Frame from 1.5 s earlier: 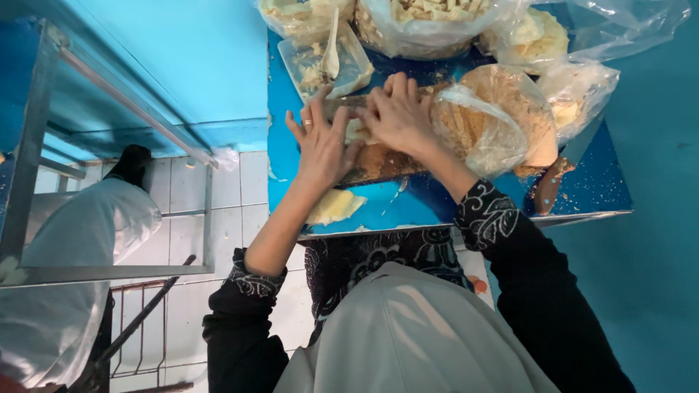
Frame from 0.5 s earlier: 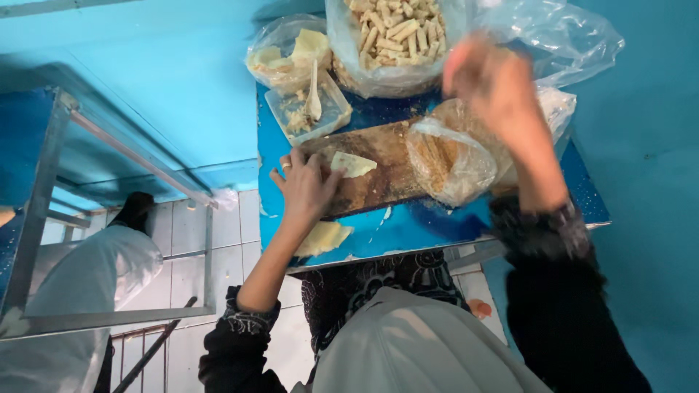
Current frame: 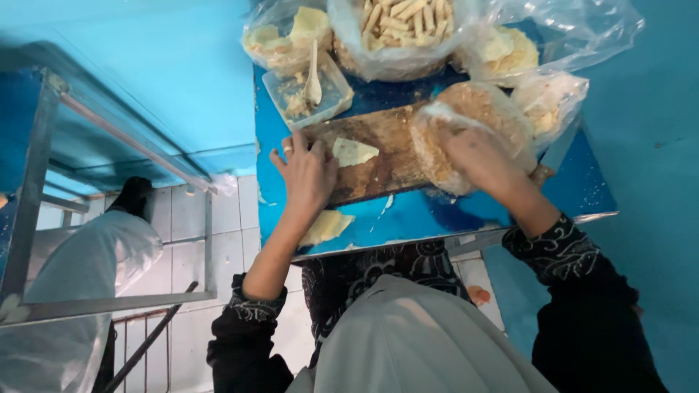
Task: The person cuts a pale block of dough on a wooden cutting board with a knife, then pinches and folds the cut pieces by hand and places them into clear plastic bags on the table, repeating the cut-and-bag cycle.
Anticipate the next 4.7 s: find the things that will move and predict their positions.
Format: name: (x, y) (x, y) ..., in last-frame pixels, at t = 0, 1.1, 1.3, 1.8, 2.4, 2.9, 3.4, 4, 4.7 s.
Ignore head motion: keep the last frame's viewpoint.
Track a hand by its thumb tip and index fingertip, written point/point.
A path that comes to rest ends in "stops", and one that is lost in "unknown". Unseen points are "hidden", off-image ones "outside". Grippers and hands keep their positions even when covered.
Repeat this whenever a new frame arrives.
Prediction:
pale pastry wrapper with filling: (354, 152) (349, 153) (348, 154) (348, 152) (348, 153) (342, 147) stops
left hand: (334, 163)/(325, 153) (331, 153)/(316, 150) (331, 159)/(324, 152) (337, 154)/(331, 140) (340, 151)/(337, 138) (340, 161)/(338, 150) (341, 147)/(337, 141) (334, 159)/(334, 149) (334, 150)/(334, 141)
right hand: (454, 148)/(444, 129) (370, 154)/(379, 150) (367, 151)/(373, 146) (360, 147)/(362, 135) (350, 147)/(353, 140) (352, 156)/(354, 148) (345, 149)/(351, 141) (349, 156)/(353, 149) (346, 149)/(348, 141)

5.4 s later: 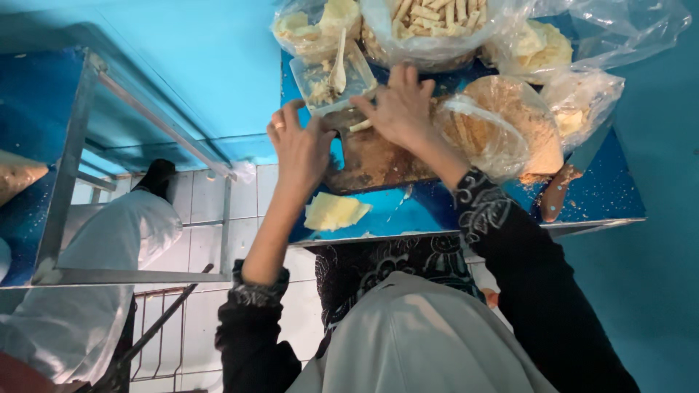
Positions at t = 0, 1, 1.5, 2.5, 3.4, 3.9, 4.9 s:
stack of pale yellow pastry wrappers: (335, 212) (339, 214) (343, 201) (372, 181) (336, 194) (349, 178) (358, 184)
left hand: (332, 133)/(323, 123) (325, 203)/(319, 197) (330, 218)/(318, 188) (361, 191)/(361, 174) (327, 191)/(326, 182) (334, 185)/(350, 178) (360, 192)/(360, 186)

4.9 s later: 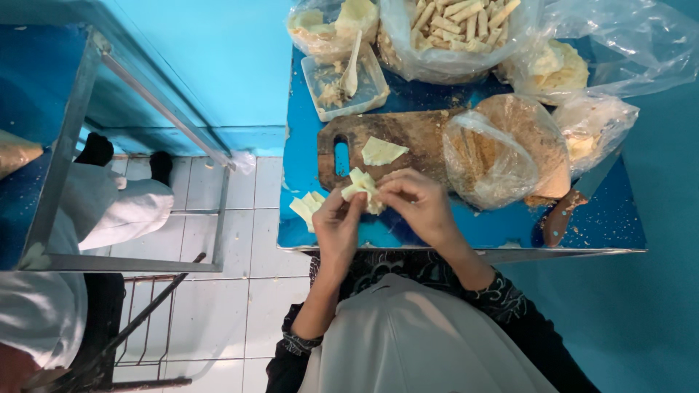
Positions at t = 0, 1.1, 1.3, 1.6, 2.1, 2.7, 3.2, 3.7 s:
stack of pale yellow pastry wrappers: (363, 190) (342, 196) (348, 193) (336, 209) (311, 208) stops
thin pale pastry wrapper piece: hidden (378, 166) (383, 167) (371, 167) (402, 136) (375, 164) (380, 165) (381, 160)
left hand: (363, 196)/(364, 190) (321, 200)/(338, 192) (328, 199)/(339, 189) (329, 207)/(307, 183) (354, 190)/(346, 169) (361, 196)/(370, 174) (367, 193)/(369, 175) (362, 186)/(365, 169)
right hand: (381, 197)/(381, 189) (389, 182)/(389, 166) (383, 191)/(384, 182) (379, 180)/(384, 175) (403, 150)/(407, 145) (384, 177)/(388, 170) (389, 157)/(390, 158) (395, 163)/(399, 157)

